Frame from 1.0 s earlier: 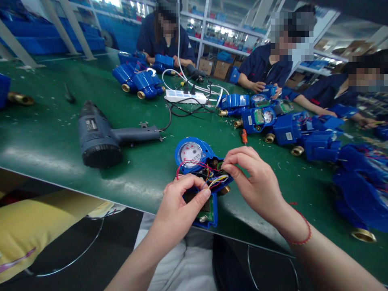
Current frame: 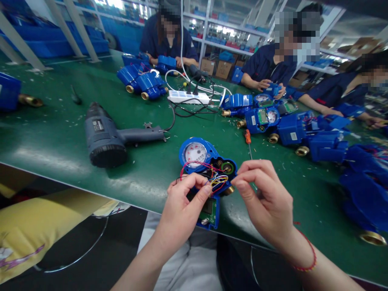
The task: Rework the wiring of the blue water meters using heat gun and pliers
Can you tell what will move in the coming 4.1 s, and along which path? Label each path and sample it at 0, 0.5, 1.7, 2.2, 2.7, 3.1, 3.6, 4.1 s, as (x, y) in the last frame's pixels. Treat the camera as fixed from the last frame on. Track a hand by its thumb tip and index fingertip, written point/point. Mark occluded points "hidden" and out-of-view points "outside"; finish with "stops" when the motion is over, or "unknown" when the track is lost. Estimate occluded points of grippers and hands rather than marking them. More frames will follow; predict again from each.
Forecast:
left hand: (209, 185)/(209, 193) (211, 187)/(211, 198) (203, 180)/(202, 188) (200, 175)/(201, 185) (196, 176)/(198, 186) (197, 174)/(199, 185) (199, 188)/(200, 175) (210, 181)/(215, 193)
right hand: (235, 180)/(234, 186) (217, 183)/(216, 187) (213, 189)/(214, 193) (216, 194)/(215, 197) (217, 193)/(213, 193) (227, 191)/(225, 198) (223, 193)/(222, 196) (212, 191)/(215, 207)

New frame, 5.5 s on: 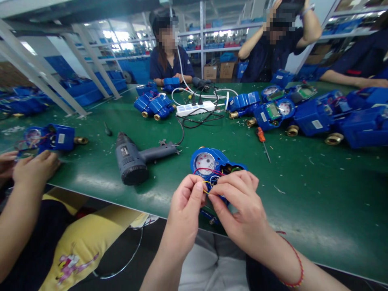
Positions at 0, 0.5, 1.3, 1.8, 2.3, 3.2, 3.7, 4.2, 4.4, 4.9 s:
yellow, white and blue wires: (210, 184) (212, 188) (219, 187) (216, 190) (212, 187) (231, 189) (237, 188) (227, 188) (222, 187) (214, 187)
left hand: (203, 179)/(206, 190) (204, 181)/(209, 190) (217, 189)/(216, 203) (207, 188)/(210, 200) (202, 185)/(202, 197) (232, 206)/(237, 209) (235, 200)/(236, 206) (228, 198)/(228, 204) (218, 194)/(221, 204) (213, 189)/(210, 198)
right hand: (212, 193)/(210, 199) (220, 197)/(218, 202) (226, 197)/(223, 206) (246, 198)/(246, 209) (217, 201)/(214, 202) (239, 188)/(240, 198) (236, 197)/(236, 200) (229, 204)/(226, 210) (221, 202)/(219, 208) (214, 200)/(214, 211)

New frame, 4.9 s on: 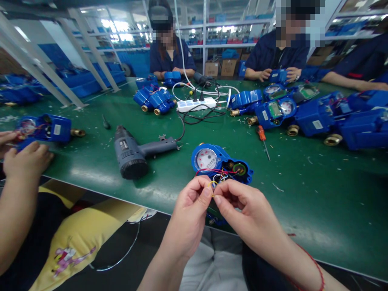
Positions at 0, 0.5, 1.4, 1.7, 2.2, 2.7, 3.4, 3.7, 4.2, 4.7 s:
right hand: (215, 195)/(215, 205) (217, 196)/(215, 203) (217, 196)/(214, 205) (219, 197)/(214, 203) (220, 198)/(213, 200) (218, 197)/(214, 202) (218, 196)/(212, 200) (218, 197)/(215, 205) (218, 196)/(215, 208) (222, 202)/(218, 208)

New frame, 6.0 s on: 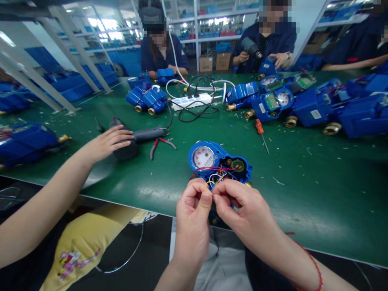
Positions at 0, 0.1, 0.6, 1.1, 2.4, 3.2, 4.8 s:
blue water meter: (215, 165) (215, 165) (215, 165) (215, 165) (215, 165) (215, 165) (227, 169)
LCD circuit board module: (213, 217) (213, 217) (213, 217) (215, 199) (194, 202) (201, 199) (198, 168)
yellow, white and blue wires: (212, 182) (212, 182) (216, 181) (233, 182) (220, 185) (216, 183) (221, 160)
red and black wires: (206, 169) (206, 169) (206, 169) (206, 169) (206, 169) (206, 169) (211, 146)
left hand: (208, 187)/(209, 198) (209, 187)/(209, 198) (217, 188)/(217, 195) (205, 216)/(218, 204) (192, 199)/(194, 191) (198, 199)/(200, 197) (195, 208)/(200, 190)
right hand: (217, 197)/(215, 206) (218, 196)/(215, 206) (218, 197)/(218, 206) (237, 192)/(237, 207) (241, 166)/(238, 172) (227, 171)/(225, 182) (243, 154)/(232, 152)

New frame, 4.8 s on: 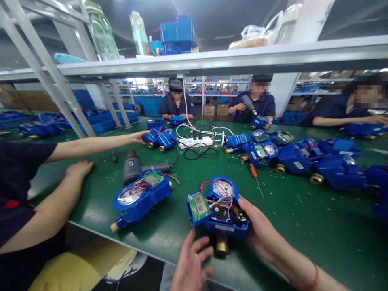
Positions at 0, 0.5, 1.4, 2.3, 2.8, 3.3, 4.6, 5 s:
blue water meter: (224, 210) (216, 217) (218, 219) (215, 213) stops
LCD circuit board module: (198, 207) (213, 190) (216, 199) (231, 198) (231, 201) (232, 200) (229, 202) (228, 201)
yellow, white and blue wires: (219, 200) (209, 216) (203, 221) (208, 211) (208, 209) (212, 209) (216, 207) (216, 205)
red and black wires: (211, 187) (228, 220) (229, 234) stops
left hand: (194, 250)/(198, 231) (207, 203)/(209, 197) (207, 217)/(204, 211) (210, 207)/(209, 204) (197, 211)/(204, 212) (204, 205)/(210, 207) (207, 202)/(215, 205) (207, 199)/(215, 200)
right hand: (237, 198)/(229, 194) (221, 236)/(221, 212) (211, 194)/(211, 190) (229, 187)/(226, 176) (229, 189)/(226, 177) (232, 191)/(229, 177) (230, 192)/(228, 177) (228, 191)/(227, 177)

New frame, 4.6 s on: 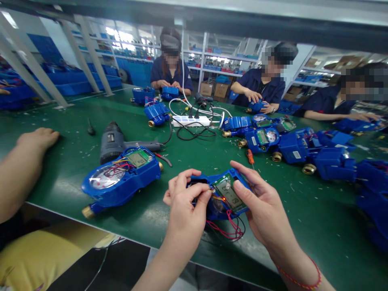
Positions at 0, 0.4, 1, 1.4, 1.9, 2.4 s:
LCD circuit board module: (231, 192) (230, 191) (243, 202) (248, 220) (250, 238) (251, 245)
yellow, white and blue wires: (214, 195) (213, 192) (216, 216) stops
red and black wires: (229, 230) (229, 230) (237, 225) (228, 236) (226, 251) (233, 245)
left hand: (204, 189)/(213, 194) (204, 186)/(212, 188) (233, 227)/(240, 233) (215, 236)/(218, 243) (208, 251)/(215, 247) (256, 271)/(257, 273)
right hand: (234, 182)/(232, 163) (233, 180)/(230, 163) (247, 195)/(243, 177) (256, 216)/(244, 195) (259, 234)/(246, 216) (258, 242)/(246, 226)

